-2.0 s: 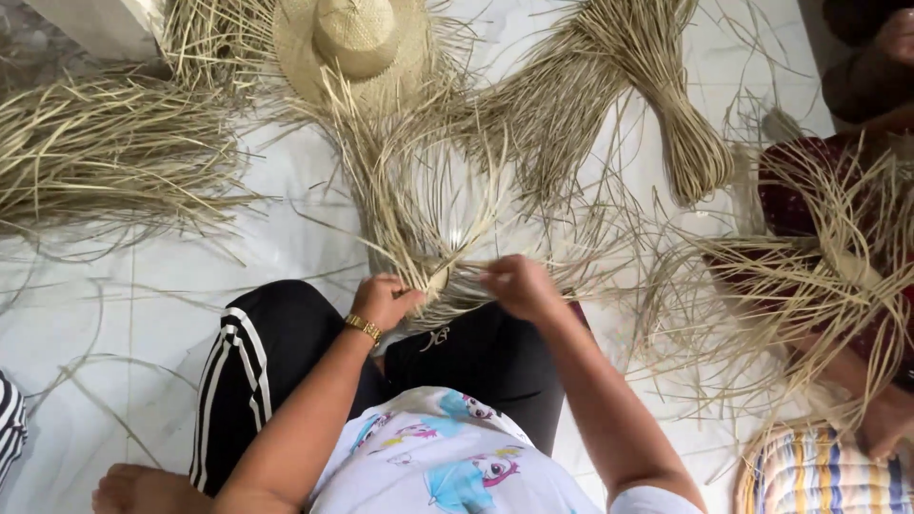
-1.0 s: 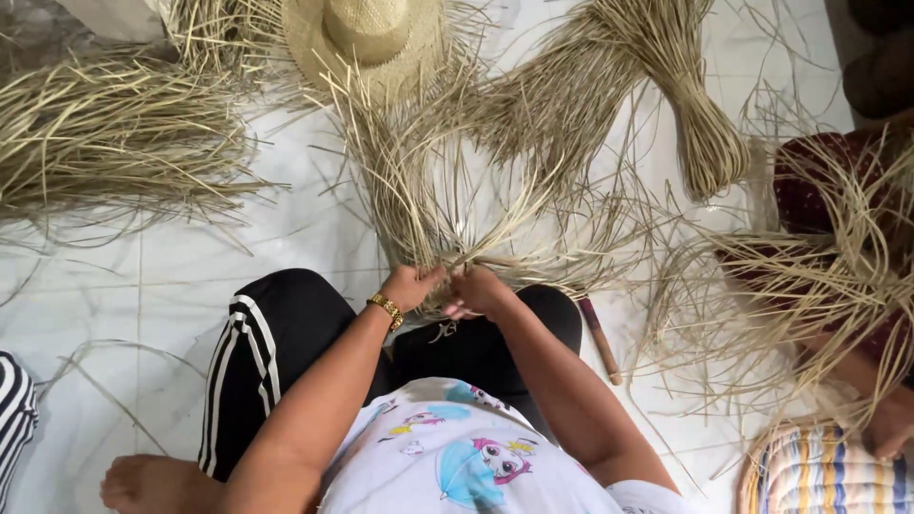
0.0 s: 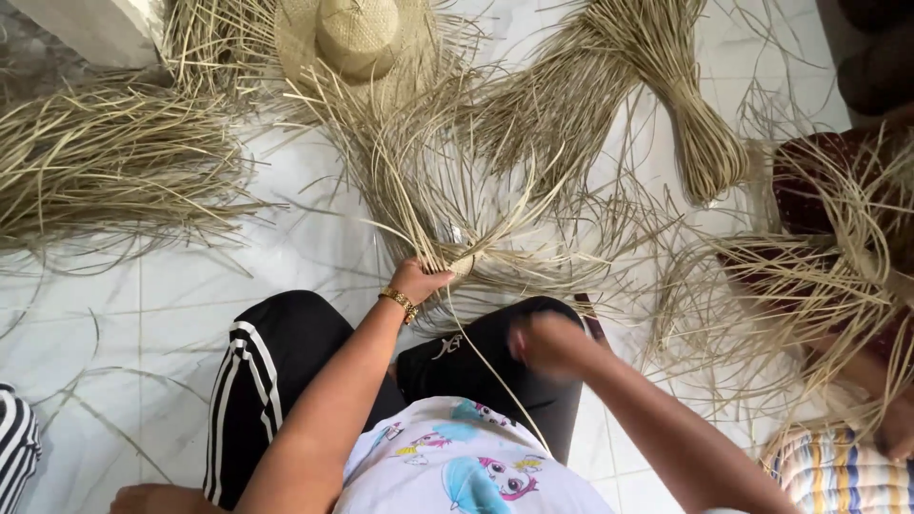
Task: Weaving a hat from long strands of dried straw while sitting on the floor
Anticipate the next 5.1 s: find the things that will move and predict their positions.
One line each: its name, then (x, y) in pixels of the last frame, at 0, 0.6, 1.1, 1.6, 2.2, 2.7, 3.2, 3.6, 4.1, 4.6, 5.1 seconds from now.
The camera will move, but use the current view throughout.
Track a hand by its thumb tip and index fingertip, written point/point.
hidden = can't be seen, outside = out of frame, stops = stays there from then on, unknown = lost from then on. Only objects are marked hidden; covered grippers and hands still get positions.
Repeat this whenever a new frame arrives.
partly woven straw hat with long loose strands: (457, 263) (452, 262) (454, 239) (452, 272) (448, 276) (446, 278) (447, 274) (444, 269) (451, 273) (457, 272) (449, 270)
left hand: (449, 274)/(424, 276) (461, 277)/(445, 266) (441, 235)/(422, 249) (389, 267)/(367, 256) (392, 275)/(381, 273) (416, 270)/(403, 274) (423, 279)/(411, 286) (426, 263)/(417, 271) (436, 284)/(409, 292) (450, 303)/(428, 310) (442, 299)/(434, 299)
right hand: (514, 358)/(525, 358) (452, 270)/(451, 268) (409, 298)/(399, 258) (421, 434)/(415, 417) (426, 333)/(428, 329) (419, 399)/(419, 400) (426, 286)/(443, 315) (422, 316)/(423, 318) (547, 412)/(567, 407) (497, 237)/(469, 260) (449, 294)/(444, 305)

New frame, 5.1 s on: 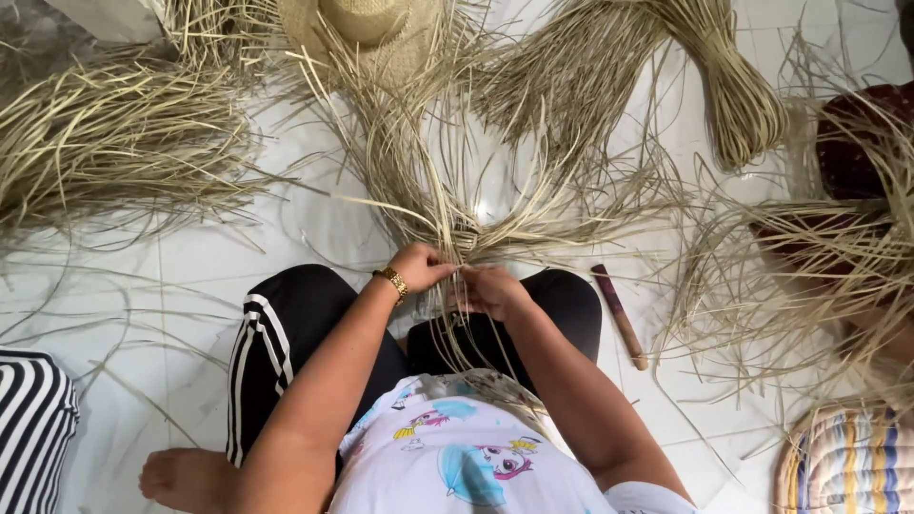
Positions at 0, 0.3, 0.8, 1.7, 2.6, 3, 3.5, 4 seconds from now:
partly woven straw hat with long loose strands: (461, 240) (457, 242) (449, 242) (441, 240) (441, 258) (439, 258) (452, 261) (446, 259)
left hand: (454, 269)/(446, 270) (437, 269)/(435, 267) (437, 268)/(436, 263) (432, 256)/(433, 257) (434, 265)/(432, 263) (428, 267)/(427, 273) (440, 265)/(438, 262) (434, 259)/(438, 266)
right hand: (462, 264)/(457, 276) (461, 264)/(458, 271) (448, 254)/(456, 258) (437, 265)/(425, 254) (436, 265)/(449, 255) (438, 260)/(447, 264) (457, 214)/(452, 229) (450, 259)/(454, 250)

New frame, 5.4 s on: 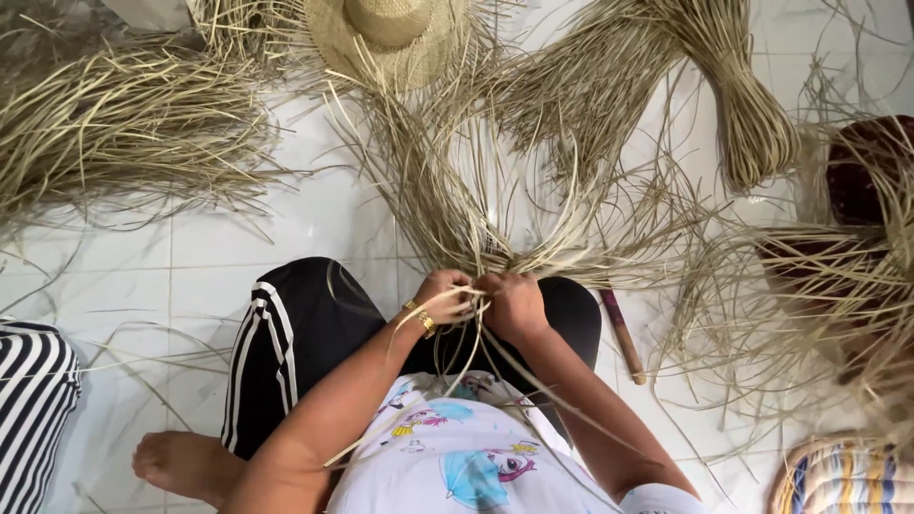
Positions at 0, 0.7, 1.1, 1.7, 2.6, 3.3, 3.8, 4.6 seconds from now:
partly woven straw hat with long loose strands: (480, 274) (476, 267) (471, 258) (463, 260) (454, 263) (463, 262) (461, 251) (458, 250)
left hand: (470, 286)/(471, 283) (477, 281)/(477, 276) (464, 271)/(464, 272) (450, 260)/(455, 258) (453, 262)/(444, 270) (448, 245)/(441, 254) (449, 248)/(447, 248) (450, 252)/(442, 248)
right hand: (489, 296)/(479, 289) (483, 274)/(486, 265) (473, 269)/(478, 260) (467, 276)/(471, 266) (466, 274)/(461, 272) (464, 265)/(468, 262) (454, 254)/(456, 259) (458, 250)/(461, 255)

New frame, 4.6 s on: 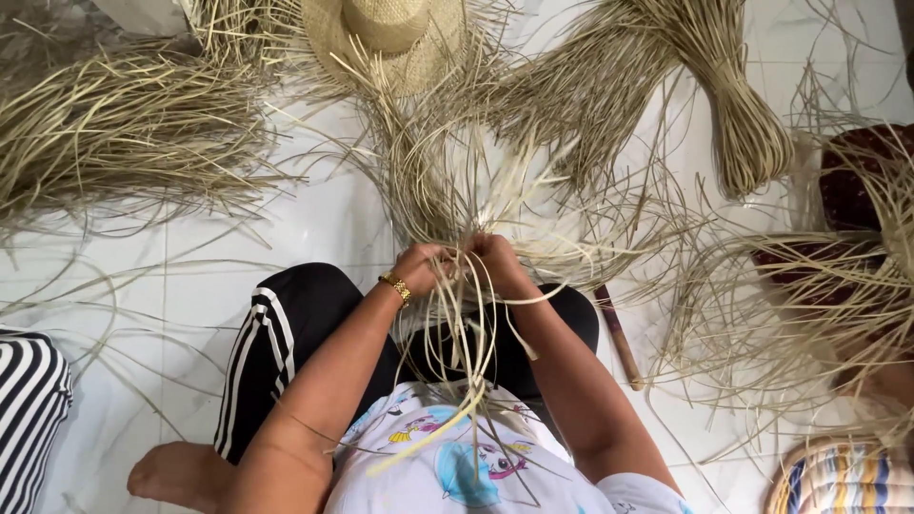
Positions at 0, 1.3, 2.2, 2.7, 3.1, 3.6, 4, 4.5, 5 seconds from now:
left hand: (450, 254)/(442, 250) (466, 280)/(455, 279) (440, 224)/(421, 231) (438, 253)/(427, 255) (441, 264)/(428, 256) (457, 276)/(452, 266) (447, 274)/(436, 276) (437, 268)/(435, 264) (443, 273)/(442, 269)
right hand: (458, 252)/(461, 256) (471, 270)/(466, 270) (419, 258)/(401, 240) (465, 264)/(458, 286) (459, 273)/(457, 284) (457, 275)/(450, 276) (462, 268)/(461, 273) (470, 266)/(467, 272) (448, 266)/(451, 265)

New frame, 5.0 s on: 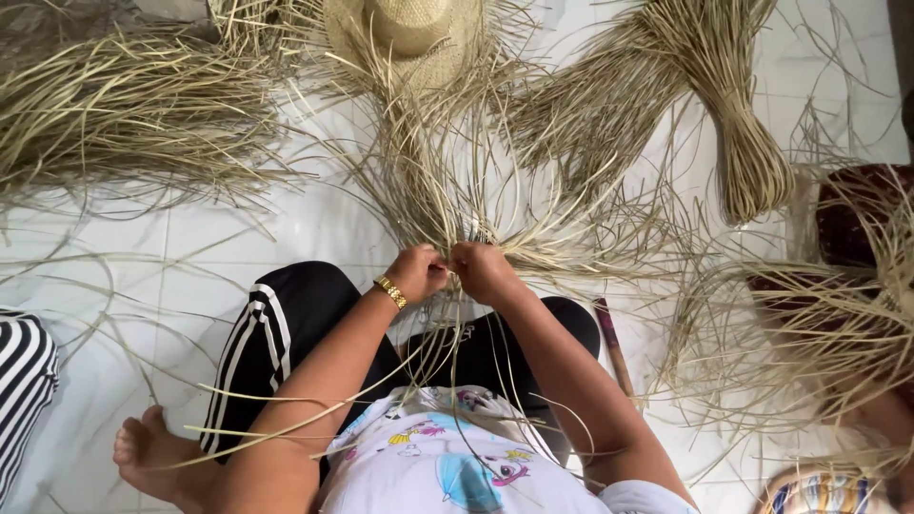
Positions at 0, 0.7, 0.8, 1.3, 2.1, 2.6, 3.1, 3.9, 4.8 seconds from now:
left hand: (445, 275)/(444, 271) (442, 266)/(442, 265) (442, 266)/(443, 264) (440, 269)/(442, 269) (441, 262)/(441, 269) (447, 260)/(447, 256) (450, 269)/(448, 262) (454, 270)/(453, 268) (449, 251)/(447, 257)
right hand: (452, 268)/(453, 268) (450, 272)/(450, 268) (449, 253)/(446, 256) (453, 279)/(469, 261) (455, 274)/(463, 272) (454, 257)/(463, 252) (462, 264)/(465, 258) stops

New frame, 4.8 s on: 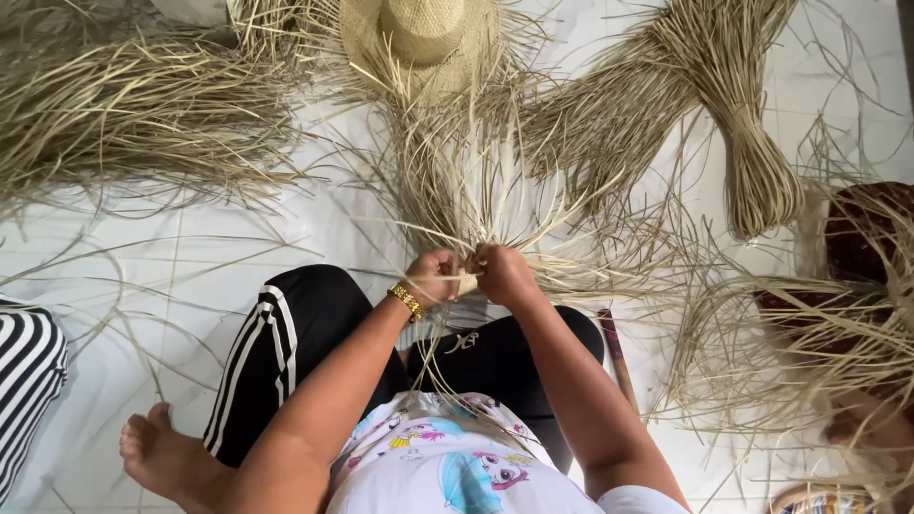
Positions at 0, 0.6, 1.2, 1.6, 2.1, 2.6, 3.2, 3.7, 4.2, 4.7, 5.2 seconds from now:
partly woven straw hat with long loose strands: (466, 271) (462, 272) (462, 273) (461, 272) (462, 274) (455, 273) (460, 273) (457, 268) (464, 256) (468, 251) (477, 257)
left hand: (456, 259)/(454, 264) (459, 262)/(452, 270) (460, 268)/(456, 271) (452, 266)/(448, 276) (460, 274)/(454, 279) (455, 264)/(450, 267) (456, 273)/(457, 281) (454, 272)/(443, 263) (452, 261)/(437, 258) (464, 248)/(439, 256) (465, 273)/(456, 269)
right hand: (475, 277)/(475, 268) (469, 277)/(472, 272) (468, 266)/(469, 266) (468, 272)/(470, 273) (472, 270)/(474, 272) (458, 264)/(458, 261) (470, 252)/(471, 255) (461, 263)/(457, 258) (451, 280)/(450, 277) (480, 247)/(468, 252) (485, 265)/(472, 275)

